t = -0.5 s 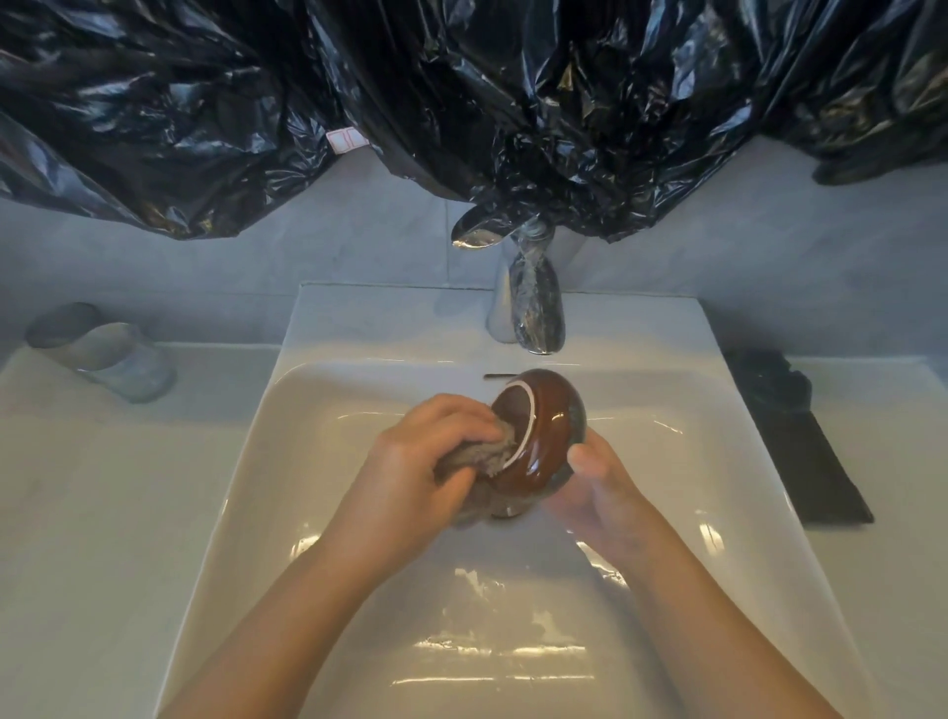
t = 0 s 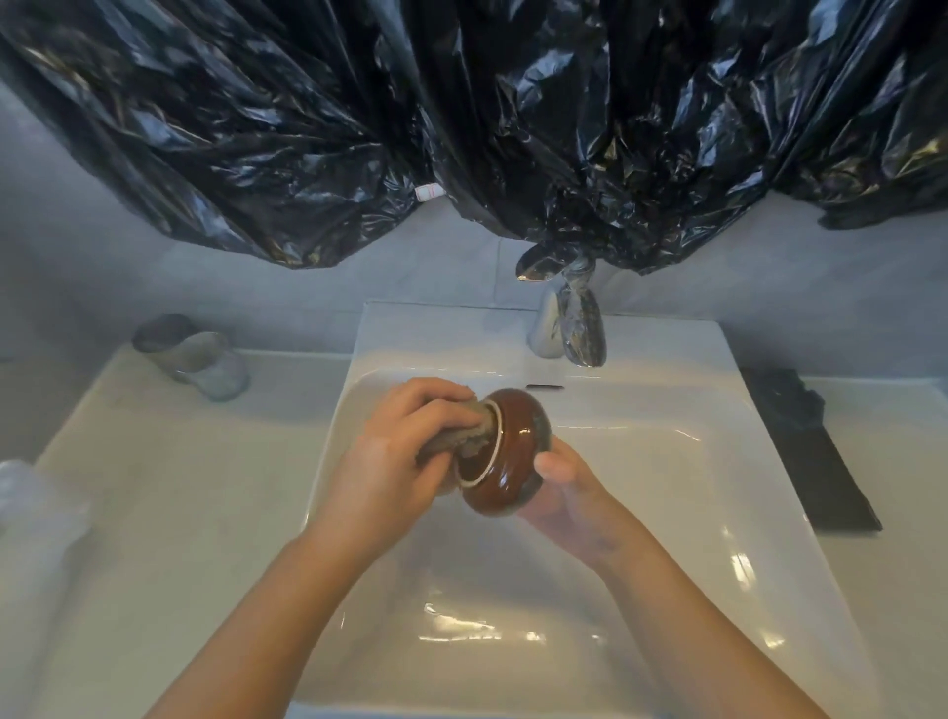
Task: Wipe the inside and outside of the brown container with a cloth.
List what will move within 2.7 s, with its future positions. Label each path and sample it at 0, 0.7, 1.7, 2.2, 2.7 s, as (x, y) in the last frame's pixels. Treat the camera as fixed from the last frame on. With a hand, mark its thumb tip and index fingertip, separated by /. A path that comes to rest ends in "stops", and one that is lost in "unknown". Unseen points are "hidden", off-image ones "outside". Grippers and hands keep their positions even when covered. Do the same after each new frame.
brown ceramic container: (502, 451) (430, 471) (719, 465) (842, 469) (777, 478)
gray cloth: (461, 439) (282, 494) (372, 516) hidden hidden
left hand: (432, 448)/(469, 417) (271, 520)/(271, 484) (692, 474)/(699, 430) (809, 480)/(779, 435) (812, 495)/(776, 440)
right hand: (503, 448)/(461, 437) (423, 489)/(420, 434) (769, 448)/(743, 421) (886, 470)/(872, 456) (814, 477)/(804, 468)

